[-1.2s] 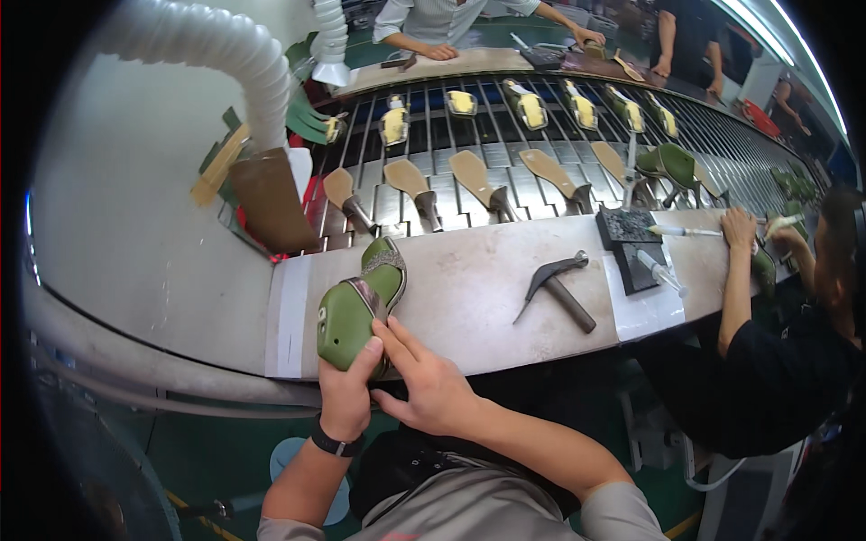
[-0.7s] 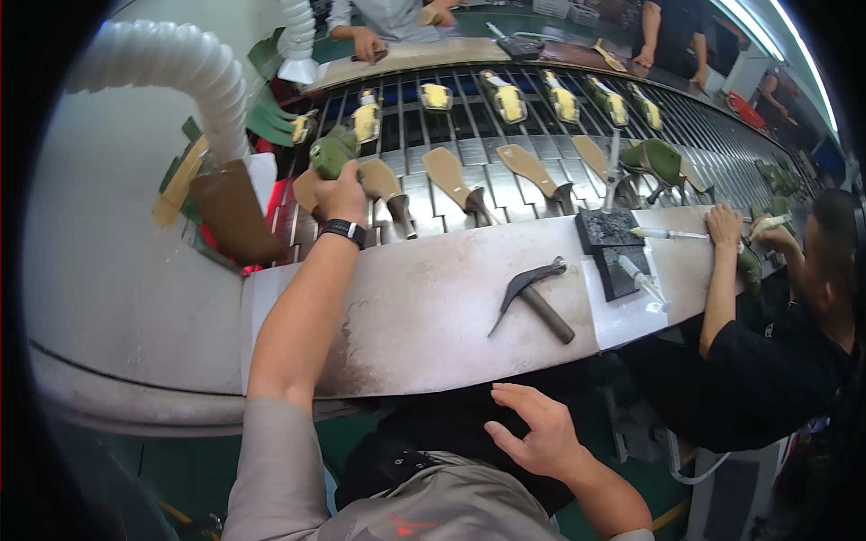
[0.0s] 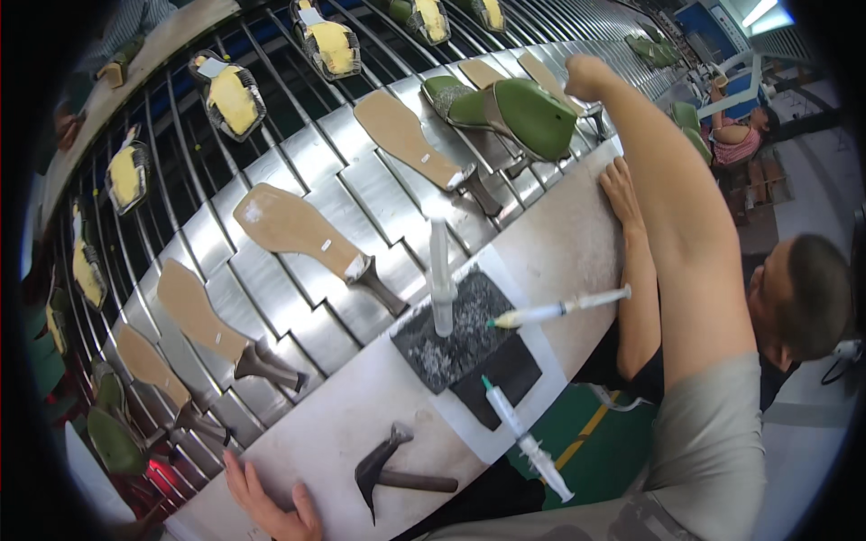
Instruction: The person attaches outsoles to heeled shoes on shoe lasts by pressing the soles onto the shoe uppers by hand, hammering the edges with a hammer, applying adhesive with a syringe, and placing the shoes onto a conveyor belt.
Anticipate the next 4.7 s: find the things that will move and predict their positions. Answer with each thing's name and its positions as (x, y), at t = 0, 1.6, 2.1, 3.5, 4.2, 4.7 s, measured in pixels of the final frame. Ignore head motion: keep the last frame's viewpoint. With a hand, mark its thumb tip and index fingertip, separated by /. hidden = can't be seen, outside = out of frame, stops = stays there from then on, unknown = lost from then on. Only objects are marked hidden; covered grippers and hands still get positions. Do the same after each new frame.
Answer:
shoe upper on green last: (487, 14) outside outside (237, 534) outside outside
tan outsole with heel: (548, 81) (392, 130) outside (284, 501) (393, 512) outside
left hand: (293, 483)/(245, 462) (291, 486)/(251, 463) outside (169, 536)/(173, 493) outside outside

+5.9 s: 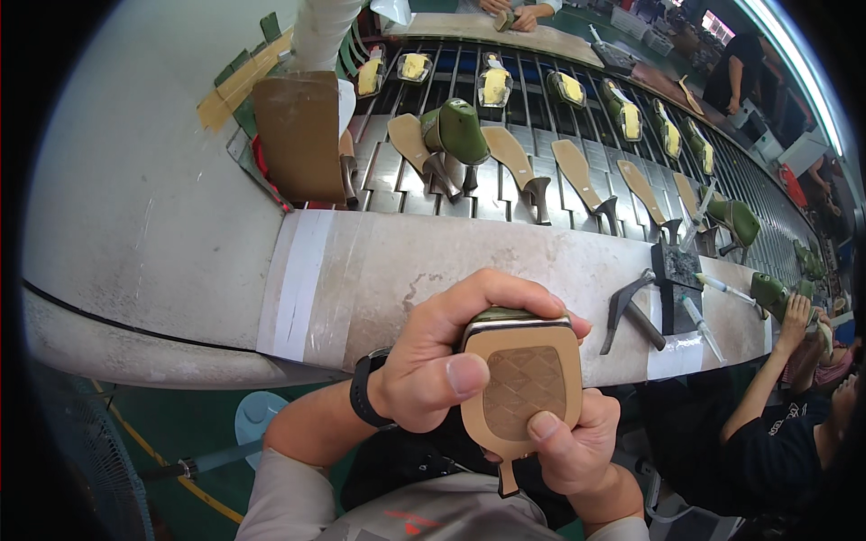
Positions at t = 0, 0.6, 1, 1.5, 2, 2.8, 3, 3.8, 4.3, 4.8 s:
shoe upper on green last: (511, 318) (451, 361) (488, 323) (484, 325) (454, 305) (417, 318) (410, 306) (387, 267) (411, 266) (445, 341)
tan outsole with heel: (521, 392) (489, 432) (557, 335) (558, 316) (457, 383) (366, 367) (410, 303) (338, 277) (362, 280) (484, 333)
left hand: (483, 367)/(549, 298) (513, 354)/(496, 344) (482, 210)/(543, 215) (525, 248)/(555, 198) (396, 279)/(440, 286) (386, 293)/(365, 245) (426, 183)/(430, 177) (318, 167)/(339, 166) (363, 157)/(388, 157) (388, 231)/(435, 253)
right hand: (529, 410)/(500, 418) (486, 435)/(482, 440) (587, 334)/(534, 335) (590, 311)/(542, 315) (486, 411)/(464, 416) (390, 387)/(407, 404) (438, 307)/(420, 332) (368, 326)/(379, 348) (406, 300)/(456, 261) (546, 392)/(534, 360)

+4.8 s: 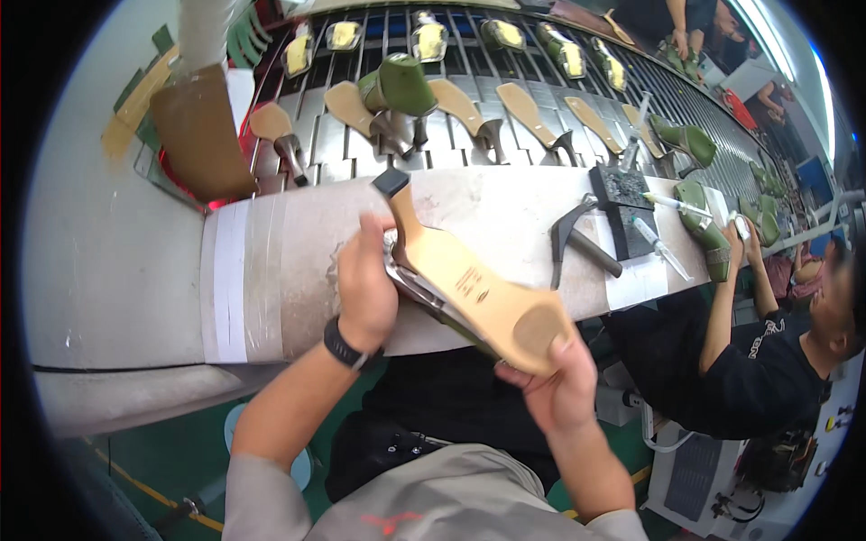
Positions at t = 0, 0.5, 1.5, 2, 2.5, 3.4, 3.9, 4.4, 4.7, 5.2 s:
shoe upper on green last: (440, 306) (390, 270) (372, 296) (387, 292) (390, 296) (391, 307) (393, 306) (381, 301) (376, 278) (392, 281)
tan outsole with heel: (476, 288) (419, 322) (397, 304) (419, 292) (421, 298) (422, 305) (424, 305) (411, 303) (401, 314) (404, 318)
left hand: (353, 206)/(403, 217) (340, 202)/(426, 231) (372, 159)/(404, 204) (415, 176)/(432, 191) (406, 168)/(431, 191) (403, 167)/(428, 192) (405, 165)/(427, 192) (397, 181)/(409, 187) (377, 359)/(335, 317) (390, 331)/(362, 300)
right hand: (550, 332)/(527, 303) (425, 298)/(421, 250) (392, 253)/(395, 226) (404, 243)/(446, 270) (401, 244)/(441, 254) (394, 263)/(433, 276) (398, 272)/(423, 272) (379, 256)/(412, 241) (446, 298)/(430, 236) (425, 288)/(435, 276)

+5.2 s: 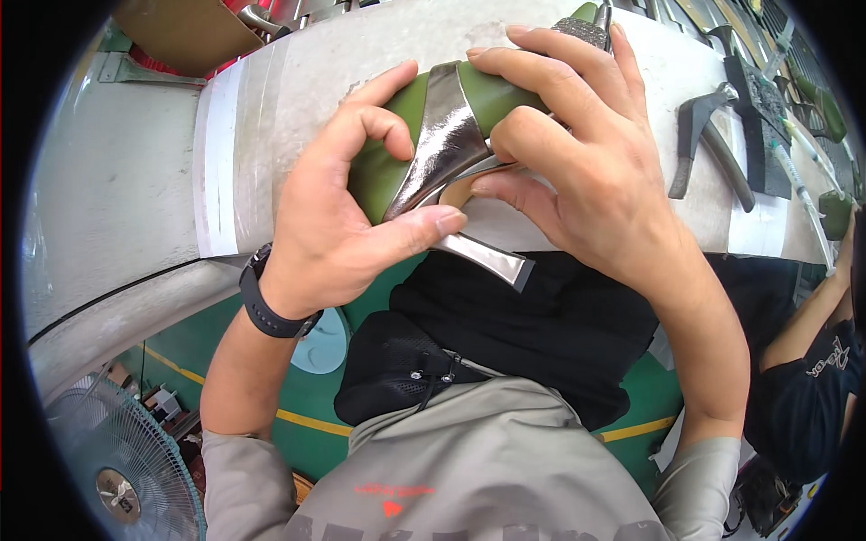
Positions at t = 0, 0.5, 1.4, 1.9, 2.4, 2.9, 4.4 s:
shoe upper on green last: (453, 124) (448, 114) (493, 93) (546, 75) (562, 135) (564, 140) (513, 141)
tan outsole with heel: (467, 187) (492, 160) (491, 249) (578, 97) (598, 153) (609, 109) (511, 196)
cobbler's hammer: (704, 133) (704, 133) (704, 133) (692, 119) (746, 172) (718, 196) (518, 310)
left hand: (441, 206)/(397, 151) (431, 182)/(400, 162) (478, 148)/(467, 48) (557, 143)/(561, 5) (547, 187)/(611, 48) (542, 202)/(608, 50) (509, 164)/(522, 99)
right hand: (508, 145)/(527, 123) (512, 165)/(517, 130) (523, 129)/(513, 26) (700, 151)/(700, 97) (712, 143)/(702, 103) (672, 164)/(664, 119) (472, 283)/(485, 230)

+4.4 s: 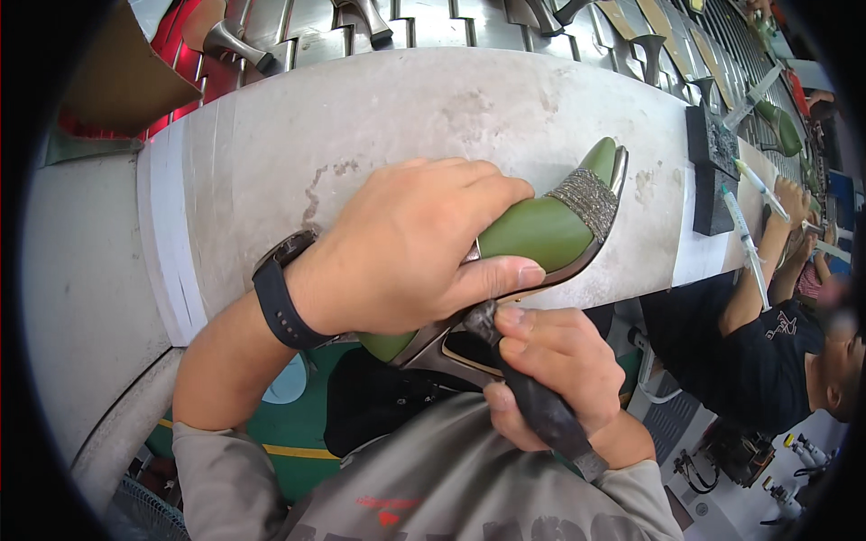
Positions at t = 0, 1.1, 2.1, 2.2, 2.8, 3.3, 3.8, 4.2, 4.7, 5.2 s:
shoe upper on green last: (521, 241) (543, 228) (595, 437) (595, 440) (394, 283) (381, 272) (376, 258) (379, 268) (370, 251) (362, 259)
tan outsole with heel: (521, 295) (541, 248) (656, 329) (656, 331) (451, 244) (444, 249) (453, 242) (441, 242) (435, 251) (419, 186)
cobbler's hammer: (530, 385) (725, 237) (757, 520) (764, 516) (589, 379) (659, 361) (585, 440) (604, 448) (596, 392) (544, 189)
left hand: (519, 264)/(528, 194) (540, 277)/(547, 167) (660, 377)/(802, 320) (656, 386)/(800, 338) (488, 358)/(464, 344) (479, 353)/(460, 347) (459, 352)/(467, 347) (442, 348)/(446, 337) (450, 356)/(456, 350) (457, 365)/(465, 368)
right hand: (491, 370)/(509, 336) (675, 217)/(670, 191) (707, 526)/(761, 488) (715, 524)/(767, 484) (543, 376)/(541, 346) (639, 401)/(605, 311) (532, 443)/(532, 415) (563, 483)/(571, 417) (551, 413)/(554, 357) (432, 230)/(422, 195)

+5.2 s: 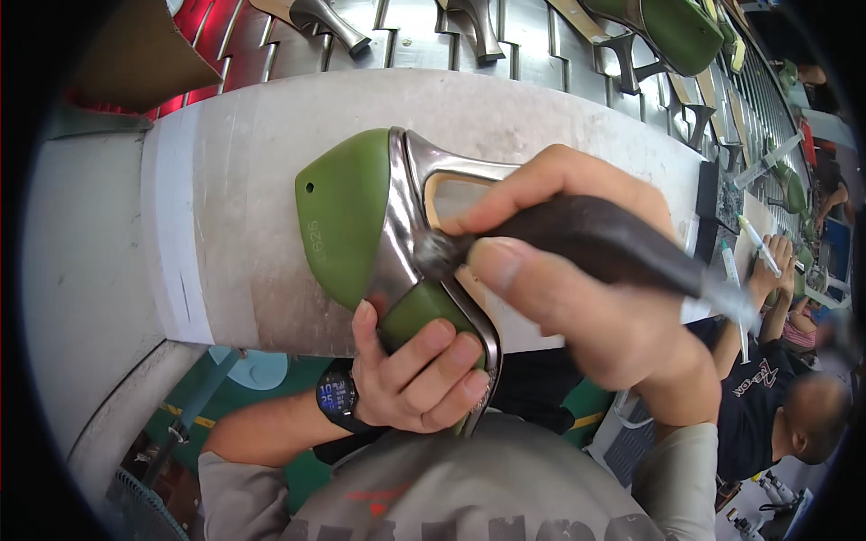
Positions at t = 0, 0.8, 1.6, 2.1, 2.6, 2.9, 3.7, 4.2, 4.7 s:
shoe upper on green last: (395, 264) (407, 273) (406, 289) (397, 298) (446, 326) (583, 386) outside stops
tan outsole with heel: (453, 203) (471, 293) (465, 297) (454, 278) (477, 304) (584, 304) (545, 37) stops
cobbler's hammer: (582, 241) (561, 184) (559, 240) (538, 213) (634, 232) stops
tan outsole with heel: (752, 137) (752, 137) (752, 137) (752, 137) (752, 137) (752, 137) (752, 137) (735, 121) (738, 40)
left hand: (467, 371)/(480, 374) (396, 199)/(429, 151) (384, 200)/(416, 156) (379, 196)/(406, 153) (439, 330)/(490, 283) (476, 330)/(603, 261) (437, 12)/outside (475, 195)/(503, 109) (482, 223)/(485, 140)
right hand: (493, 261)/(480, 226) (572, 90)/(541, 129) (596, 170)/(530, 181) (519, 134)/(478, 175) (563, 326)/(588, 291) (486, 420)/(624, 422) outside (740, 154)/(747, 134) (730, 49)/(747, 53)

